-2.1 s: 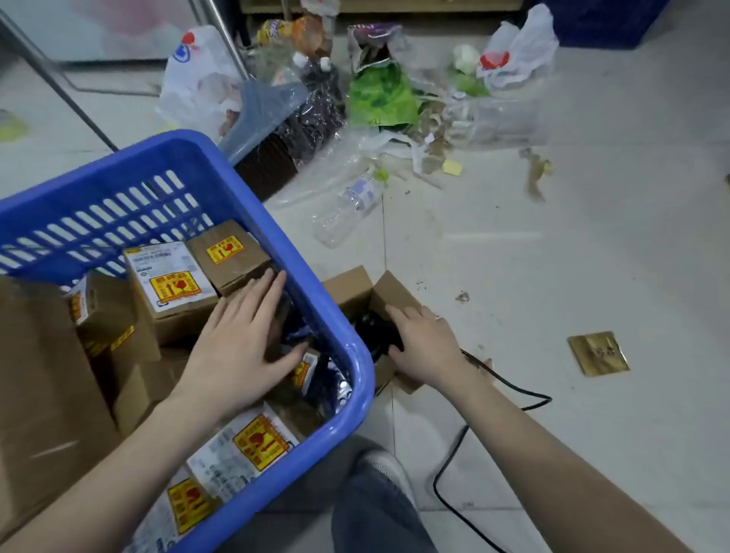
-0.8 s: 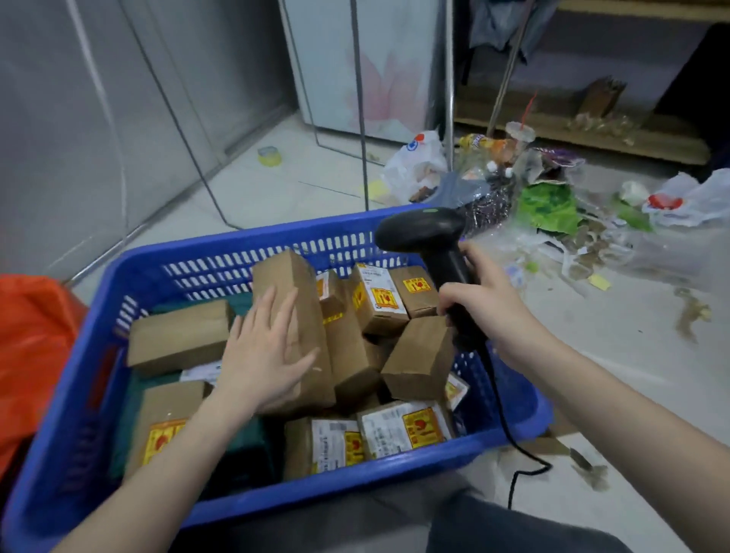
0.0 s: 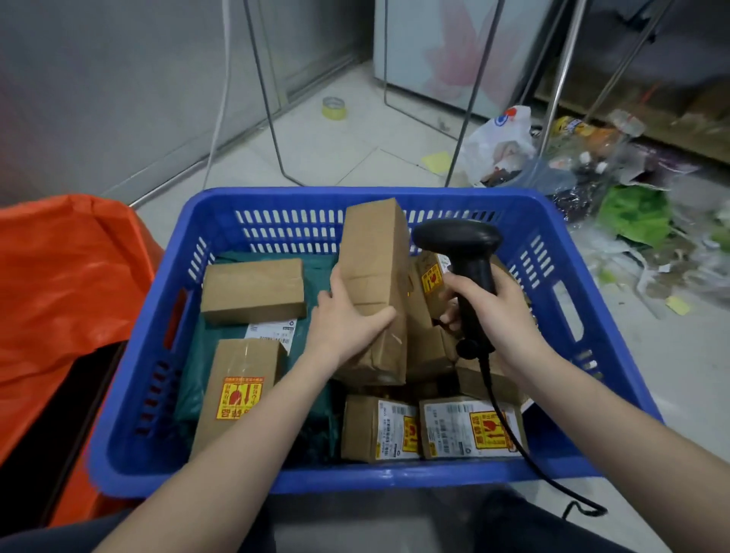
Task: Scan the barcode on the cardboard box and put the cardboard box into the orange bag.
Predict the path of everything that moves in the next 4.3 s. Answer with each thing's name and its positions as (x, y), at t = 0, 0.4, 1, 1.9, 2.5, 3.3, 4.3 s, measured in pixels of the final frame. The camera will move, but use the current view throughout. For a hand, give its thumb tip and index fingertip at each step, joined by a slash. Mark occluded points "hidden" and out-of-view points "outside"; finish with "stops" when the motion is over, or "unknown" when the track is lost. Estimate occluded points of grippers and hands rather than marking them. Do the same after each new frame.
black handheld barcode scanner: (469, 274) (572, 249) (597, 246) (527, 277) (551, 254) (501, 311) (533, 304)
long cardboard box marked 1-4-4047: (374, 291) (416, 236) (449, 217) (355, 242) (398, 239) (286, 110) (270, 110)
left hand: (394, 307)/(338, 260) (400, 240)/(356, 203) (366, 265)/(374, 183) (365, 245)/(281, 207) (375, 277)/(375, 269) (330, 214)/(236, 158) (318, 206)/(233, 165)
right hand: (448, 272)/(450, 268) (525, 235)/(543, 207) (536, 253)/(550, 210) (480, 306)/(454, 248) (502, 270)/(486, 219) (447, 287)/(447, 306) (472, 285)/(477, 303)

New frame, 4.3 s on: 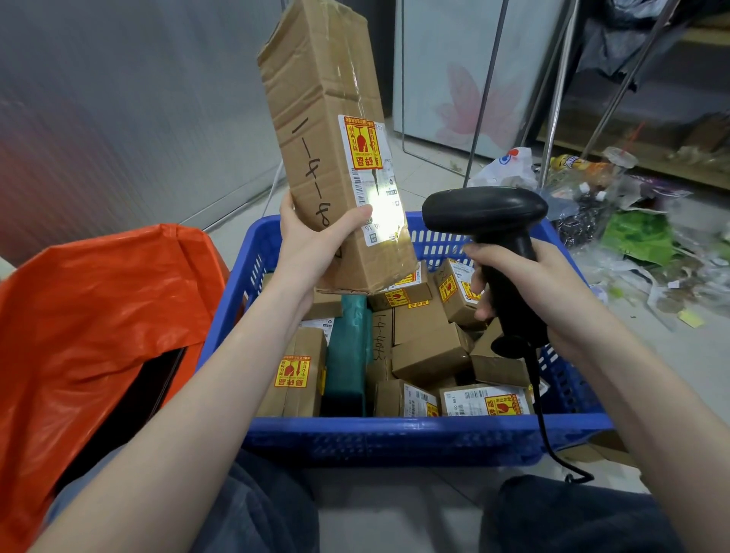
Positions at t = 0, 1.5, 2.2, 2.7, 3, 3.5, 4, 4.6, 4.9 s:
black handheld barcode scanner: (502, 253) (220, 265) (229, 305) (298, 279) (340, 316) (340, 330) (389, 235) (457, 216) (512, 214)
long cardboard box marked 1-4-4047: (338, 148) (79, 239) (172, 383) stops
small cardboard box with yellow fragile stickers: (294, 374) (294, 374) (294, 374) (294, 374) (294, 374) (292, 373) (319, 269) (377, 235) (394, 209)
left hand: (363, 207)/(305, 186) (107, 260)/(53, 241) (177, 336)/(159, 326) (224, 290)/(208, 267) (283, 319)/(263, 296) (303, 337)/(277, 312) (325, 219)/(280, 200) (361, 214)/(343, 225) (369, 234)/(345, 175)
right hand: (464, 245)/(469, 260) (194, 266)/(198, 267) (210, 301)/(215, 307) (275, 282)/(282, 286) (318, 316)/(320, 308) (316, 326)/(319, 321) (354, 231)/(366, 221) (420, 219)/(423, 204) (485, 192)/(492, 190)

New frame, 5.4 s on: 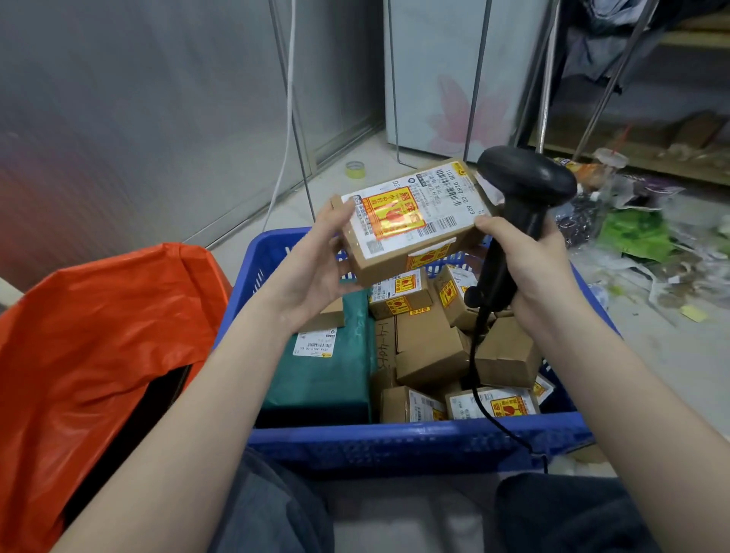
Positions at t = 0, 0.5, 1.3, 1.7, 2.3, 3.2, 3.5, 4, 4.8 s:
black handheld barcode scanner: (516, 217) (510, 218) (469, 244) (487, 231) (501, 219) (477, 240) (474, 241) (476, 243) (456, 234)
small cardboard box with yellow fragile stickers: (413, 219) (384, 207) (355, 199) (364, 182) (410, 200) (382, 223) (378, 225) (365, 225) (358, 213)
left hand: (369, 213)/(373, 206) (356, 215)/(330, 208) (338, 213)/(300, 202) (361, 220)/(325, 205) (402, 244)/(372, 222) (389, 228)/(356, 217) (385, 229)/(351, 217) (376, 228)/(342, 218) (367, 214)/(323, 200)
right hand: (481, 212)/(505, 195) (477, 215)/(494, 203) (441, 244)/(450, 252) (447, 232)/(451, 227) (469, 214)/(483, 206) (438, 241)/(442, 248) (435, 244)/(440, 253) (440, 246)/(445, 261) (417, 225)/(420, 217)

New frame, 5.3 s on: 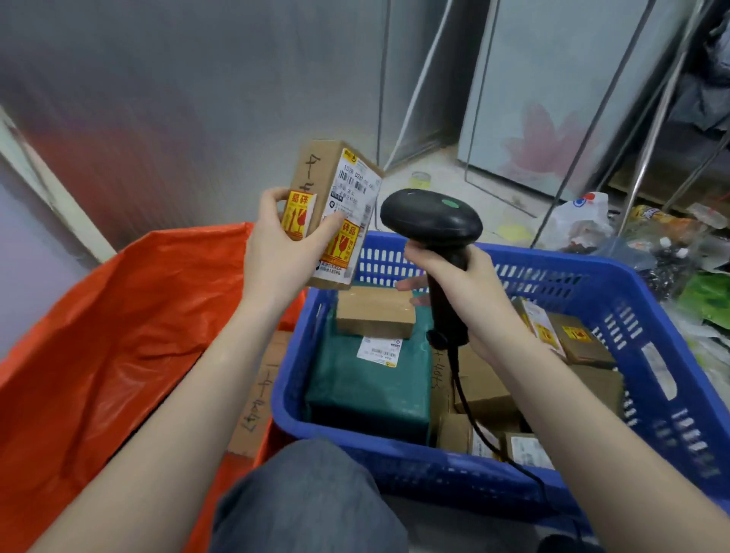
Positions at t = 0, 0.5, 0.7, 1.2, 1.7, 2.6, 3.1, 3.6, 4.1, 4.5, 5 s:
black handheld barcode scanner: (439, 253) (321, 295) (328, 304) (325, 311) (414, 291) (484, 274) (676, 262) (702, 287) (678, 280) (679, 274) (686, 267)
small cardboard box with yellow fragile stickers: (331, 213) (246, 314) (268, 343) (286, 361) hidden hidden hidden hidden hidden hidden hidden
small cardboard box with white label: (375, 311) (375, 311) (375, 311) (375, 311) (375, 311) (417, 260) (543, 230) (574, 274) (562, 270) (557, 302) (562, 245)
left hand: (343, 212)/(302, 191) (244, 300)/(218, 304) (265, 329)/(243, 332) (285, 327)/(275, 326) (339, 282)/(332, 260) (402, 248)/(393, 248) (496, 200)/(465, 216) (520, 263)/(507, 226) (536, 258)/(473, 231) (533, 296)/(473, 228) (534, 273)/(506, 271)
right hand: (405, 244)/(408, 235) (295, 288)/(303, 299) (307, 298)/(313, 304) (305, 304)/(309, 316) (391, 281)/(393, 282) (461, 259)/(467, 256) (646, 234)/(653, 231) (649, 257)/(662, 255) (624, 278)/(654, 258) (623, 277)/(648, 258) (630, 268)/(661, 255)

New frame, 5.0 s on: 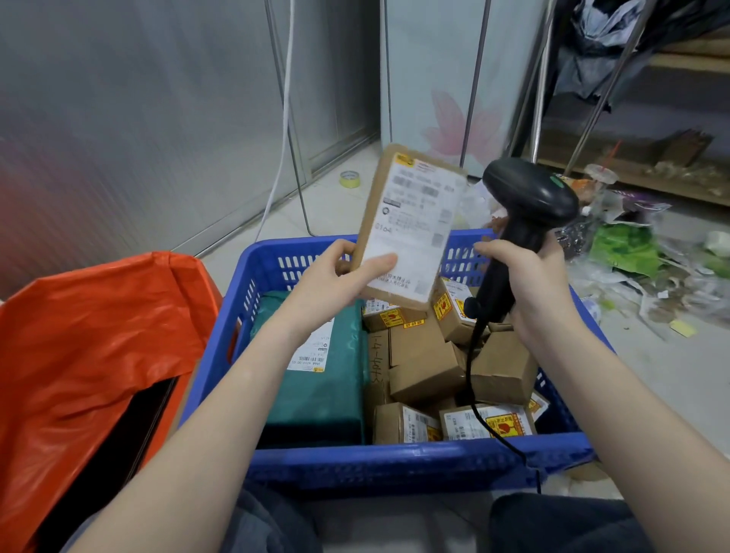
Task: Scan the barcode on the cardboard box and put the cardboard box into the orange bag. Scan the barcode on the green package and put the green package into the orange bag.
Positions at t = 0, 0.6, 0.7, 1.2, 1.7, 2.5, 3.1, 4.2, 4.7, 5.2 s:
black handheld barcode scanner: (519, 228) (490, 238) (498, 238) (466, 262) (465, 269) (462, 269) (336, 256) (147, 343) (226, 296) (366, 322)
small cardboard box with white label: (411, 226) (399, 262) (391, 260) (366, 252) (360, 250) (360, 249) (265, 230) (127, 400) (137, 405) (137, 405)
left hand: (392, 257)/(378, 259) (395, 255)/(370, 237) (393, 254)/(360, 236) (374, 242)/(335, 227) (370, 243)/(327, 224) (369, 241)/(327, 226) (248, 223)/(206, 203) (103, 359)/(86, 350) (161, 288)/(145, 268) (279, 336)/(256, 320)
right hand: (476, 237)/(499, 220) (451, 241)/(463, 229) (463, 233)/(469, 229) (428, 257)/(429, 264) (424, 261)/(428, 277) (422, 261)/(418, 267) (299, 248)/(308, 242) (114, 334)/(123, 346) (191, 285)/(200, 294) (342, 325)/(344, 321)

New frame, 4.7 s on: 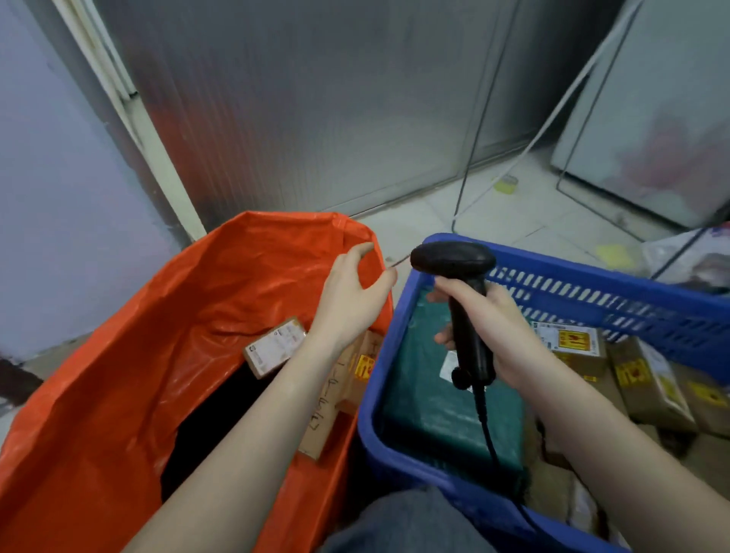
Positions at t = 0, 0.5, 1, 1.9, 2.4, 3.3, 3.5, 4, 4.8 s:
black handheld barcode scanner: (463, 299) (586, 375) (540, 381) (543, 382) (600, 353) outside outside outside outside
green plastic mailer package: (451, 388) (451, 388) (460, 380) (466, 385) (497, 340) (727, 326) (710, 322) (684, 315) (622, 256)
left hand: (391, 267)/(374, 239) (464, 348)/(434, 319) (446, 359)/(411, 339) (451, 356)/(412, 342) (485, 306)/(458, 299) (708, 281)/(613, 269) (677, 288)/(637, 307) (673, 295)/(581, 269) (644, 257)/(541, 226)
right hand: (434, 276)/(430, 286) (553, 368)/(551, 361) (514, 370)/(515, 369) (520, 375)/(519, 373) (570, 344)/(566, 338) outside outside outside outside

